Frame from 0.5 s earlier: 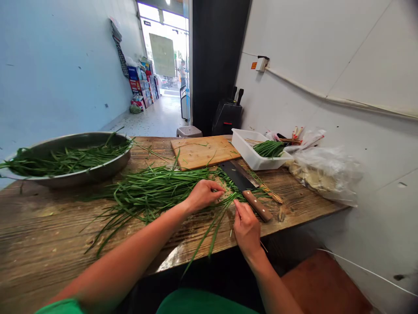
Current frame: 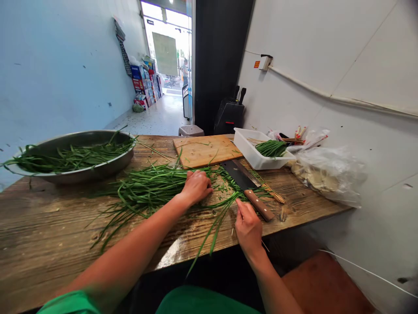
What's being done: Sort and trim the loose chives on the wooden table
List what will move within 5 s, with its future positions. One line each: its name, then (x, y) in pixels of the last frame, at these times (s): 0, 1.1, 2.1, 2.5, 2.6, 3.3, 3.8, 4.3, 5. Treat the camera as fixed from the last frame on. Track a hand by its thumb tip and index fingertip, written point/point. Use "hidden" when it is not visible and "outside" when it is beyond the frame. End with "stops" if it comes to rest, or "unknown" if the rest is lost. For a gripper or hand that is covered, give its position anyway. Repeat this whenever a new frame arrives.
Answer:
left hand: (213, 190)/(210, 189) (216, 178)/(217, 178) (215, 178)/(216, 179) (215, 179)/(216, 180) (215, 179)/(216, 180) (213, 184)/(212, 186) (213, 184)/(212, 188) (216, 179)/(216, 179) (216, 178)/(218, 179)

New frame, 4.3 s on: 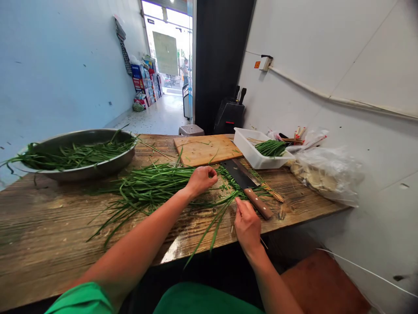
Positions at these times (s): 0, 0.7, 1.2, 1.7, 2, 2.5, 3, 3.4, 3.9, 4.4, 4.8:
left hand: (216, 177)/(216, 178) (216, 177)/(218, 178) (216, 178)/(218, 177) (221, 185)/(225, 184) (217, 181)/(218, 182) (211, 184)/(210, 185) (216, 181)/(215, 182) (212, 179)/(213, 179) (216, 180)/(215, 179) stops

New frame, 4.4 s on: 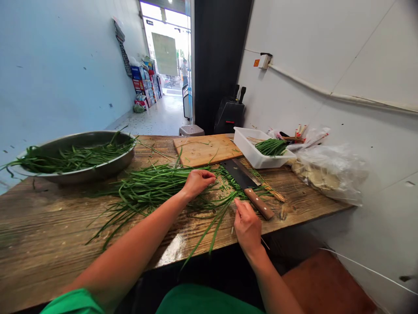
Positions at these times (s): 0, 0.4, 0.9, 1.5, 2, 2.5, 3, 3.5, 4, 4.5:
left hand: (216, 179)/(215, 179) (215, 179)/(216, 178) (215, 181)/(217, 180) (211, 187)/(209, 187) (212, 185)/(208, 187) (215, 181)/(215, 179) (216, 178)/(217, 181) stops

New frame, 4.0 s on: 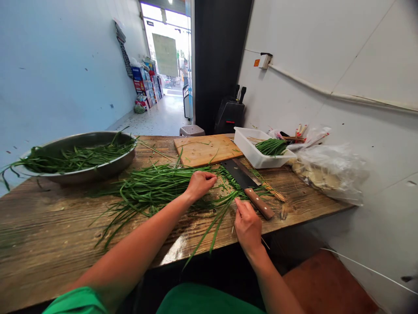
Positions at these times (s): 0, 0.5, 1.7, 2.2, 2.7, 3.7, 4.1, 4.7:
left hand: (216, 179)/(218, 182) (216, 179)/(218, 182) (217, 180)/(219, 181) (220, 182)/(218, 188) (205, 181)/(202, 180) (214, 180)/(215, 181) (214, 180)/(215, 181) (226, 194)/(228, 196)

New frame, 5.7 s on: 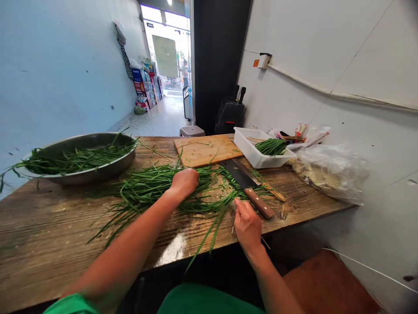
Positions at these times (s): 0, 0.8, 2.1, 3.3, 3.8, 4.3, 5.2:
left hand: (197, 183)/(196, 184) (212, 191)/(211, 192) (216, 178)/(216, 179) (212, 177)/(215, 177) (190, 176)/(191, 175) (201, 179)/(200, 179) (212, 180)/(213, 180)

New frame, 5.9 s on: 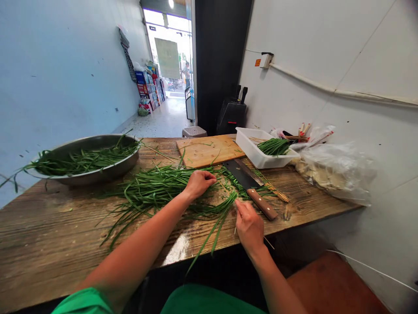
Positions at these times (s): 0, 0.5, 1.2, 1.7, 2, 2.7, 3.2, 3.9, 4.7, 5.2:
left hand: (216, 181)/(216, 181) (218, 182)/(217, 183) (207, 193)/(209, 194) (210, 195)/(210, 195) (210, 178)/(210, 179) (216, 179)/(217, 180) (216, 178)/(217, 179) (217, 179)/(219, 180) (203, 195)/(205, 195) (202, 194)/(204, 194)

